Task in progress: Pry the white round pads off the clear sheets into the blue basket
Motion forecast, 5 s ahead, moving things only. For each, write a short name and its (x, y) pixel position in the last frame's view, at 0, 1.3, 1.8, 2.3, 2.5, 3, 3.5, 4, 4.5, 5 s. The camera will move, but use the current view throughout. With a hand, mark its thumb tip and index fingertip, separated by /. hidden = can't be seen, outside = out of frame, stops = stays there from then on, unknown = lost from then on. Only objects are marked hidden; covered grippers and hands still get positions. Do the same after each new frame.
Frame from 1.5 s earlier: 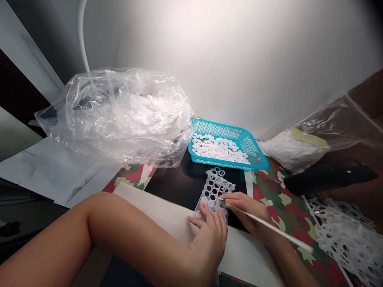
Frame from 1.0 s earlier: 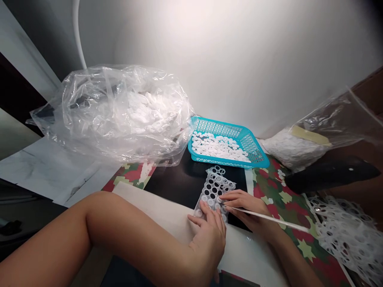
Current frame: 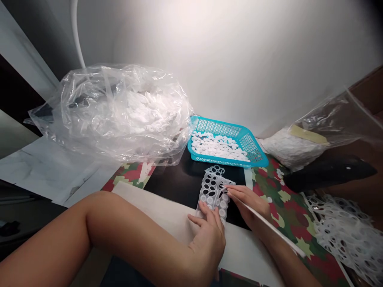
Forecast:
long white stick: (266, 222) (272, 217) (269, 245) (280, 212) (308, 208) (272, 228) (270, 224) (267, 219) (269, 234) (280, 222)
left hand: (221, 274)/(220, 214) (224, 272)/(228, 213) (222, 270)/(227, 214) (221, 275)/(223, 214) (223, 273)/(223, 214) stops
right hand: (233, 197)/(224, 193) (236, 209)/(229, 210) (234, 213)/(222, 206) (242, 193)/(236, 186) (259, 186)/(257, 180) (234, 215)/(224, 213) (234, 215)/(224, 215) (233, 215)/(225, 214) (229, 218)/(219, 212) (238, 200)/(229, 194)

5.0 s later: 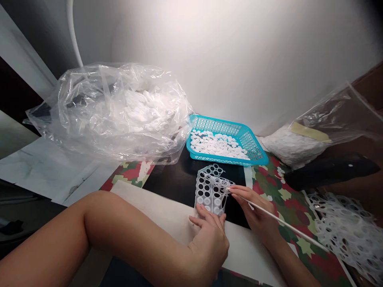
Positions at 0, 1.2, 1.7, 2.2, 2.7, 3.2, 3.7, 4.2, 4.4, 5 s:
long white stick: (279, 220) (262, 222) (261, 222) (256, 236) (287, 210) (254, 225) (254, 226) (253, 224) (251, 240) (262, 229)
left hand: (223, 268)/(223, 215) (223, 270)/(220, 216) (222, 264)/(220, 216) (218, 260)/(221, 215) (219, 243)/(224, 215) (217, 253)/(219, 217) (214, 250)/(216, 217) (217, 239)/(215, 216) (216, 236)/(214, 215) (217, 234)/(216, 212)
right hand: (237, 198)/(228, 192) (226, 213)/(216, 212) (225, 212)/(216, 213) (225, 209)/(213, 200) (248, 189)/(244, 180) (221, 207)/(209, 205) (220, 212)/(209, 208) (217, 212)/(207, 208) (217, 215)/(206, 207) (228, 199)/(218, 191)

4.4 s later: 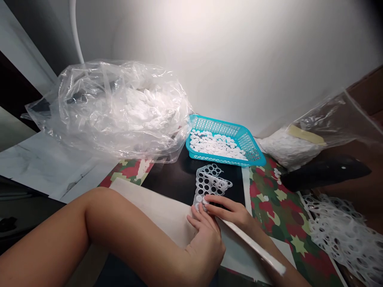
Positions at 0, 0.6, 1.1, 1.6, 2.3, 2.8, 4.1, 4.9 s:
long white stick: (247, 238) (258, 228) (250, 233) (239, 223) (251, 219) (250, 211) (265, 196) (246, 229)
right hand: (215, 214)/(204, 206) (225, 198)/(216, 190) (214, 207)/(204, 199) (209, 206)/(199, 199) (220, 206)/(209, 202) (217, 210)/(208, 207) (228, 186)/(223, 181) (213, 207)/(203, 199)

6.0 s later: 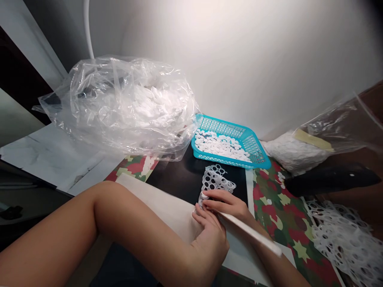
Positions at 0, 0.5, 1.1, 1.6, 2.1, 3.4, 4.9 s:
long white stick: (245, 228) (248, 224) (284, 193) (282, 192) (262, 209) (249, 214) (255, 207)
left hand: (211, 236)/(214, 214) (209, 234)/(215, 212) (208, 229)/(215, 210) (213, 240)/(215, 211) (218, 259)/(215, 211) (194, 240)/(214, 224) (200, 262)/(216, 223)
right hand: (213, 211)/(203, 203) (220, 196)/(209, 188) (259, 173)/(256, 164) (258, 169)/(254, 163) (234, 184)/(228, 176) (219, 201)/(212, 197) (228, 187)/(218, 180)

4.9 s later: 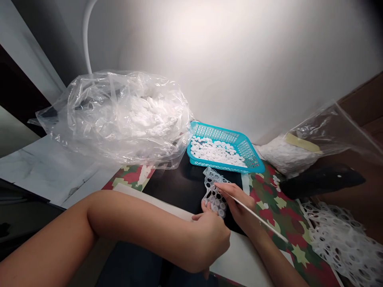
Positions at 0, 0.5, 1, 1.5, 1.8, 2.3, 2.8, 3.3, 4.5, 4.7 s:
long white stick: (251, 212) (259, 224) (252, 217) (251, 231) (247, 235) (250, 220) (249, 224) (289, 205) (258, 217) (257, 227)
left hand: (200, 274)/(215, 231) (203, 278)/(217, 231) (200, 274)/(215, 235) (199, 275)/(210, 236) (194, 274)/(211, 237) (194, 268)/(212, 233) (199, 271)/(212, 225) (195, 269)/(215, 228) (212, 251)/(220, 227) (209, 250)/(219, 226)
right hand: (225, 193)/(215, 187) (228, 203)/(217, 197) (223, 208)/(212, 206) (221, 212)/(210, 206) (220, 206)/(209, 196) (222, 200)/(211, 195) (220, 204)/(210, 198) (248, 186)/(242, 179) (229, 209)/(219, 208) (227, 211)/(216, 206)

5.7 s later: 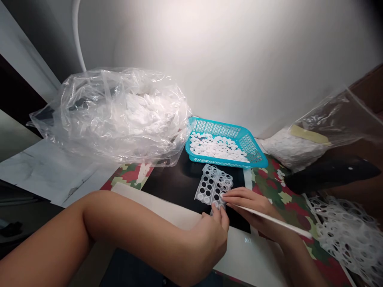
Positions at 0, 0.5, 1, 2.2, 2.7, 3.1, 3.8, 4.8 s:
long white stick: (267, 217) (266, 214) (267, 215) (274, 210) (285, 209) (291, 209) (291, 200) (272, 198)
clear perforated pad sheet: (213, 187) (213, 188) (213, 188) (215, 189) (216, 188) (218, 188) (218, 187) (217, 199)
white round pad: hidden hidden hidden (231, 180) (236, 180) (238, 179) (239, 180) (228, 185)
left hand: (211, 243)/(223, 226) (211, 244)/(223, 224) (213, 242)/(225, 223) (211, 246)/(226, 226) (209, 245)/(224, 227) (211, 244)/(225, 227) (207, 250)/(221, 225) (226, 195)/(231, 188)
right hand: (234, 203)/(222, 201) (234, 207)/(223, 207) (234, 206)/(222, 206) (239, 188)/(232, 183) (244, 185)/(240, 179) (248, 184)/(245, 177) (250, 183)/(244, 178) (234, 193)/(227, 190)

